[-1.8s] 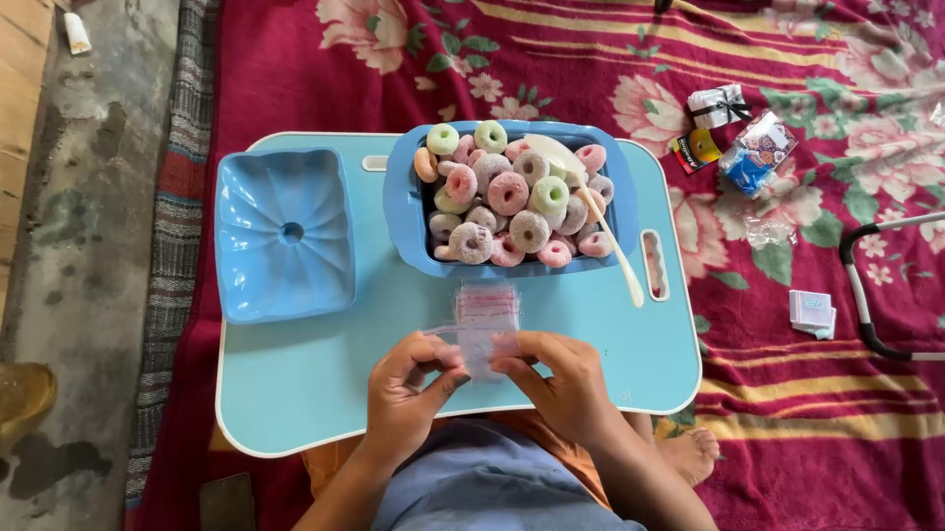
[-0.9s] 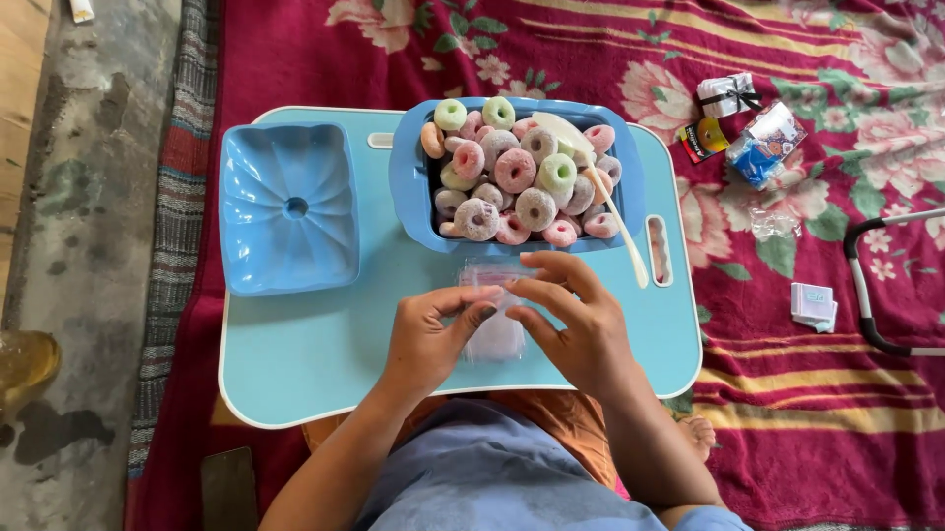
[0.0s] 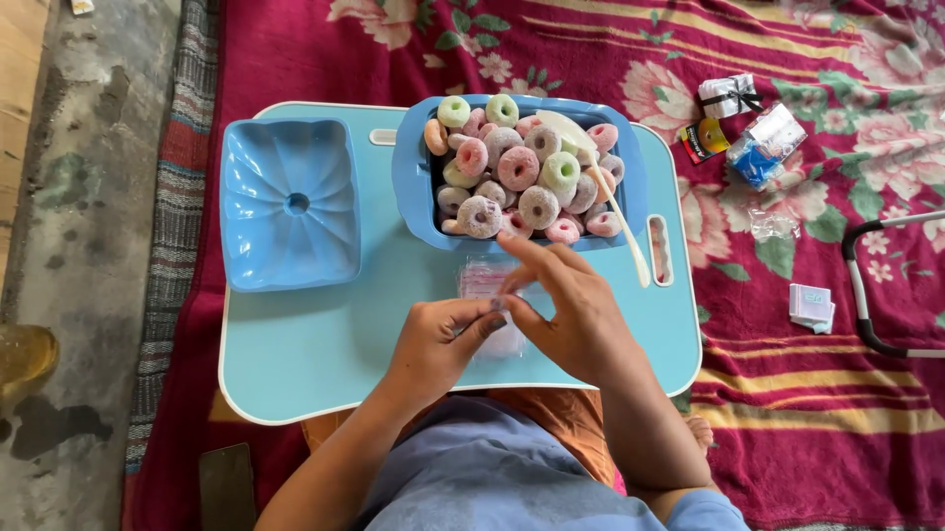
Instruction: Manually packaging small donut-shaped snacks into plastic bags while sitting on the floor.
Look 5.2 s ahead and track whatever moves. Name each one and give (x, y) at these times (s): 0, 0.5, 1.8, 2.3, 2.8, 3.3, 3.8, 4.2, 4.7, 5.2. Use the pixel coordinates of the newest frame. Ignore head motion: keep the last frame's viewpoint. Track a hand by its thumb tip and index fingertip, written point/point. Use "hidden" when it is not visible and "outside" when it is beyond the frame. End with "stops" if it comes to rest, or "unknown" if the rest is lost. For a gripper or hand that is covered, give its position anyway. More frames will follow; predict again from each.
cream plastic spoon: (605, 187) (605, 187) (667, 229) (659, 237) (665, 239) (634, 282) (615, 288) (609, 266) (599, 276) (583, 305)
small clear plastic bag: (487, 305) (488, 297) (479, 270) (479, 270) (487, 263) (492, 273) (492, 280) (496, 270) (490, 266) (488, 276)
green donut-shaped snack: (561, 170) (561, 170) (561, 170) (561, 170) (555, 175) (511, 240) (509, 262) (502, 243) (497, 250) (485, 285)
left hand: (503, 315)/(507, 333) (481, 315)/(492, 306) (464, 288)/(474, 272) (466, 287)/(476, 274) (476, 283)/(483, 268) (486, 290)/(494, 272) (484, 293)/(501, 291) (467, 273)/(494, 251) (465, 270)/(488, 246) (495, 305)/(495, 253)
right hand: (509, 295)/(502, 232) (871, 287)/outside (721, 273)/(725, 261) (723, 280)/(718, 269) (760, 283)/(750, 279) (732, 340)/(720, 323) (698, 348)/(704, 333) (687, 346)/(689, 332) (678, 356)/(682, 342) (669, 390)/(668, 368)

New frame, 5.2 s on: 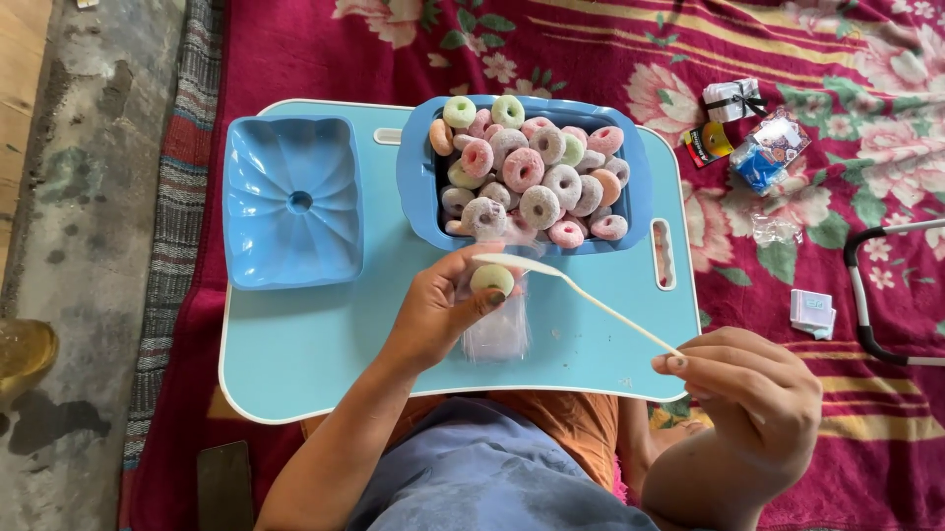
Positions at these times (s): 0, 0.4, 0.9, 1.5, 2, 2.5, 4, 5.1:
cream plastic spoon: (594, 301) (666, 243) (611, 184) stops
small clear plastic bag: (495, 271) (490, 263) (491, 262) (503, 252) (515, 262) (508, 265) (303, 100) (311, 122)
green donut-shaped snack: (492, 280) (484, 278) (486, 275) (506, 264) (519, 270) (507, 271) hidden (308, 137)
left hand: (502, 301)/(502, 249) (497, 293)/(497, 245) (501, 284)/(501, 241) (525, 281)/(516, 227) (511, 268)/(504, 244) (500, 261)/(494, 252) (363, 122)/(359, 97) (502, 321)/(503, 309)
right hand: (675, 389)/(675, 366) (734, 320)/(735, 307) (630, 254)/(633, 228) (634, 298)/(658, 249) (539, 250)/(535, 247) (532, 257)/(534, 244) outside (551, 337)/(548, 337)

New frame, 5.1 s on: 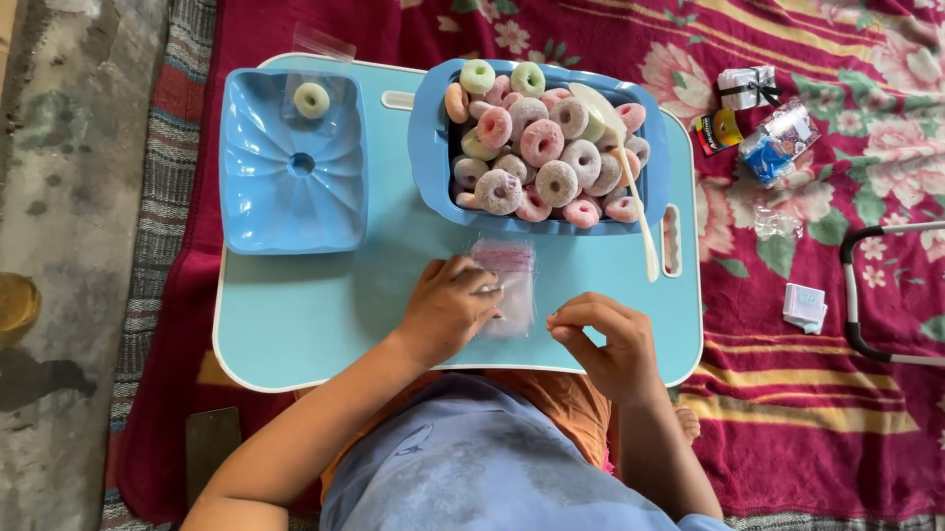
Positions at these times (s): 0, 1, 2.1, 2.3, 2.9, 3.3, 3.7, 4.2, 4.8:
cream plastic spoon: (631, 177) (631, 177) (631, 177) (631, 177) (729, 190) (692, 233) (671, 249) (643, 270) (617, 264)
small clear plastic bag: (502, 292) (500, 283) (494, 281) (492, 272) stops
left hand: (496, 307)/(499, 295) (508, 294)/(505, 293) (484, 285)/(491, 281) (480, 279)/(489, 276) stops
right hand: (551, 326)/(548, 326) (514, 302)/(563, 235) (592, 282)/(647, 230) (611, 265)/(632, 221) (749, 295)/(749, 273) (770, 337)/(799, 324) (740, 337)/(771, 328) (670, 361)/(710, 355) (629, 352)/(666, 344)

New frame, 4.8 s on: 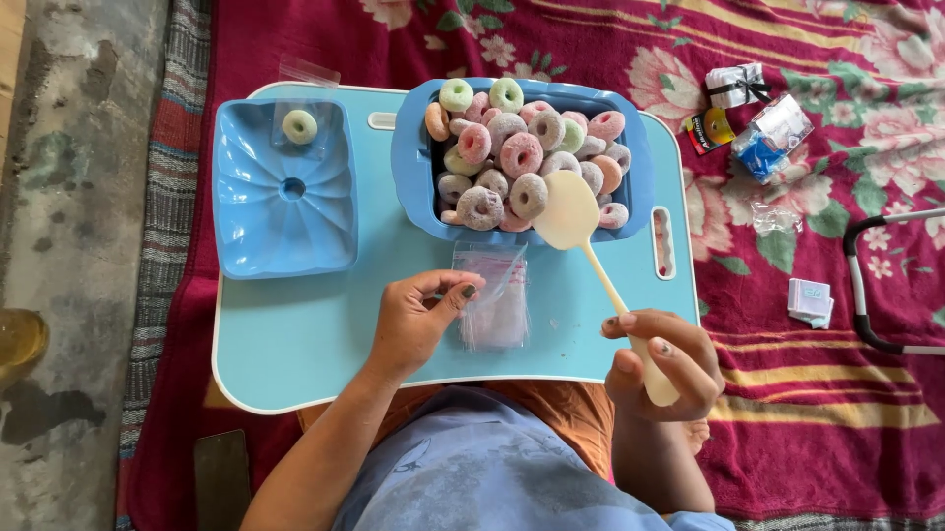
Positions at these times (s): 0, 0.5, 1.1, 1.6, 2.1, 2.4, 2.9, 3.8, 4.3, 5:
cream plastic spoon: (600, 271) (595, 271) (626, 269) (681, 271) (642, 264) (643, 264) (651, 269) (651, 278) (650, 279) (637, 288)
small clear plastic bag: (487, 279) (489, 278) (487, 264) (482, 267) (410, 262) (436, 267) (453, 242) (476, 259) (480, 261) (489, 276)
pale purple donut-shaped snack: (529, 196) (520, 197) (528, 197) (566, 187) (542, 196) (540, 198) (547, 200) (532, 219) (532, 221) (511, 243)
left hand: (474, 287)/(478, 282) (473, 288)/(479, 281) (478, 269)/(486, 265) (467, 275)/(476, 252) (379, 241)/(433, 242) (440, 304)/(451, 217) (467, 291)/(474, 259) (473, 270)/(497, 265) (467, 278)/(482, 275) (483, 301)/(488, 269)
right hand: (620, 358)/(656, 349) (635, 356)/(671, 343) (720, 342)/(752, 320) (801, 360)/(828, 331) (752, 329)/(774, 308) (751, 334)/(772, 312) (774, 346)/(799, 324) (793, 353)/(819, 317) (793, 354)/(824, 318) (765, 348)/(793, 323)

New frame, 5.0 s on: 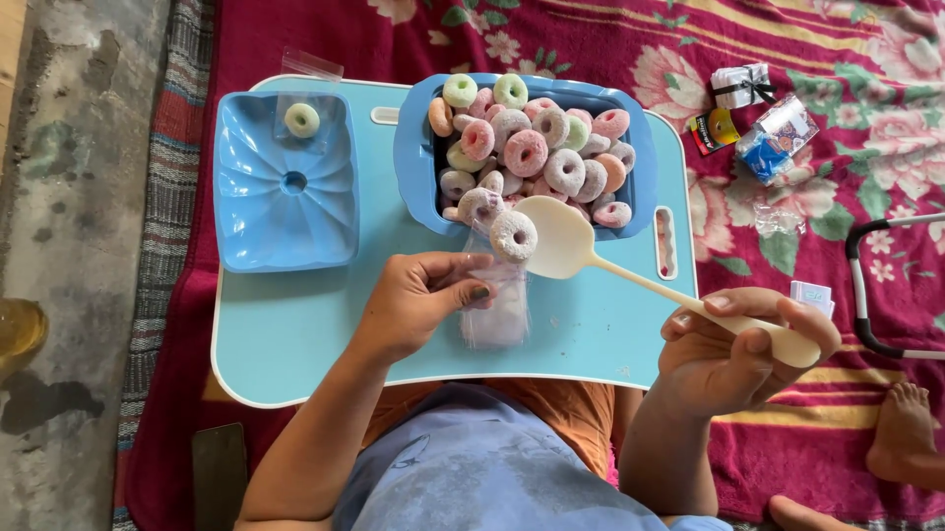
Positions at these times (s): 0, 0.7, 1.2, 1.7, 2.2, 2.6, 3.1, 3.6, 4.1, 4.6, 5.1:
cream plastic spoon: (639, 280) (612, 294) (592, 294) (573, 310) (685, 193) (656, 182) (642, 183) stops
small clear plastic bag: (490, 268) (485, 263) (489, 253) (481, 253) (483, 254) (481, 251) (482, 255) (481, 259) (498, 275) (503, 297) (509, 302)
pale purple donut-shaped snack: (512, 236) (501, 255) (499, 241) (484, 256) (480, 269) (476, 268) (475, 275) (476, 276) (493, 286) (495, 309) (503, 319)
left hand: (484, 294)/(489, 262) (486, 292)/(491, 239) (486, 282)/(491, 239) (483, 282)/(484, 233) (490, 286)/(489, 235) (489, 292)/(487, 233) (492, 290)/(488, 239) (497, 290)/(495, 241) (513, 302)/(513, 258) (536, 320)/(525, 309) (530, 341)/(529, 273)
right hand: (768, 341)/(796, 316) (718, 388)/(743, 375) (667, 439)/(674, 451) (630, 452)/(634, 464) (691, 266)/(701, 246) (675, 262)/(657, 242) (663, 256)/(643, 239) (626, 257)/(638, 234) (528, 317)/(564, 264) (503, 320)/(512, 305) (541, 316)/(573, 253)

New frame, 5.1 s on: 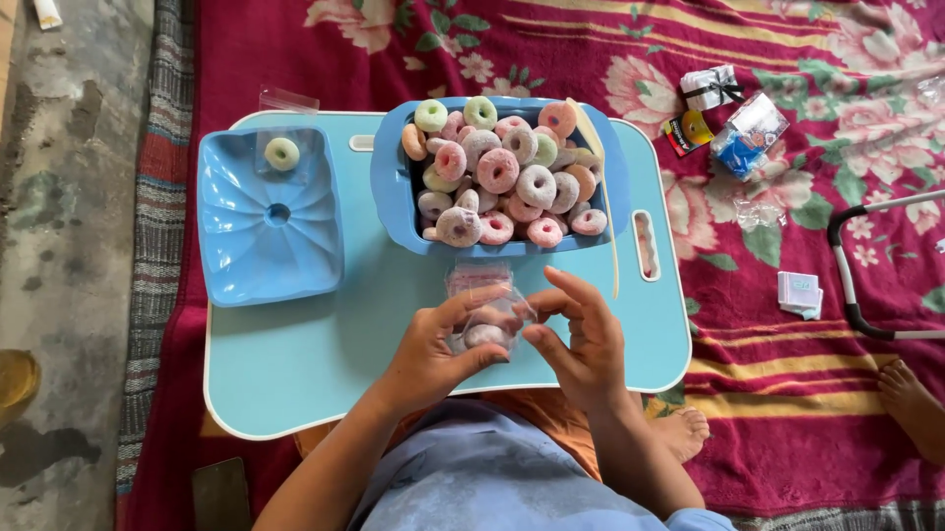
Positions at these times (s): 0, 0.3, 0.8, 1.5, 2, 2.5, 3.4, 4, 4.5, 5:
small clear plastic bag: (490, 322) (493, 325) (493, 331) (489, 335) (258, 192) (272, 140) (295, 159) (297, 167) stops
pale purple donut-shaped snack: (486, 338) (493, 343) (489, 338) (485, 342) (274, 210) (272, 158) (292, 178) (296, 185) stops
left hand: (513, 358)/(507, 292) (517, 370)/(512, 296) (500, 351)/(511, 311) (501, 358)/(506, 313) (302, 203)/(266, 172) (284, 162)/(259, 125) (311, 191)/(254, 135) (307, 198)/(250, 138) (439, 315)/(433, 296) (472, 348)/(470, 316)
right hand: (523, 332)/(549, 269) (535, 321)/(551, 281) (533, 313)/(527, 302) (517, 323)/(509, 337) (535, 334)/(529, 326) (488, 384)/(477, 365) (498, 377)/(488, 356) (512, 346)/(505, 335) (498, 334)/(493, 323) (497, 330)/(494, 327)

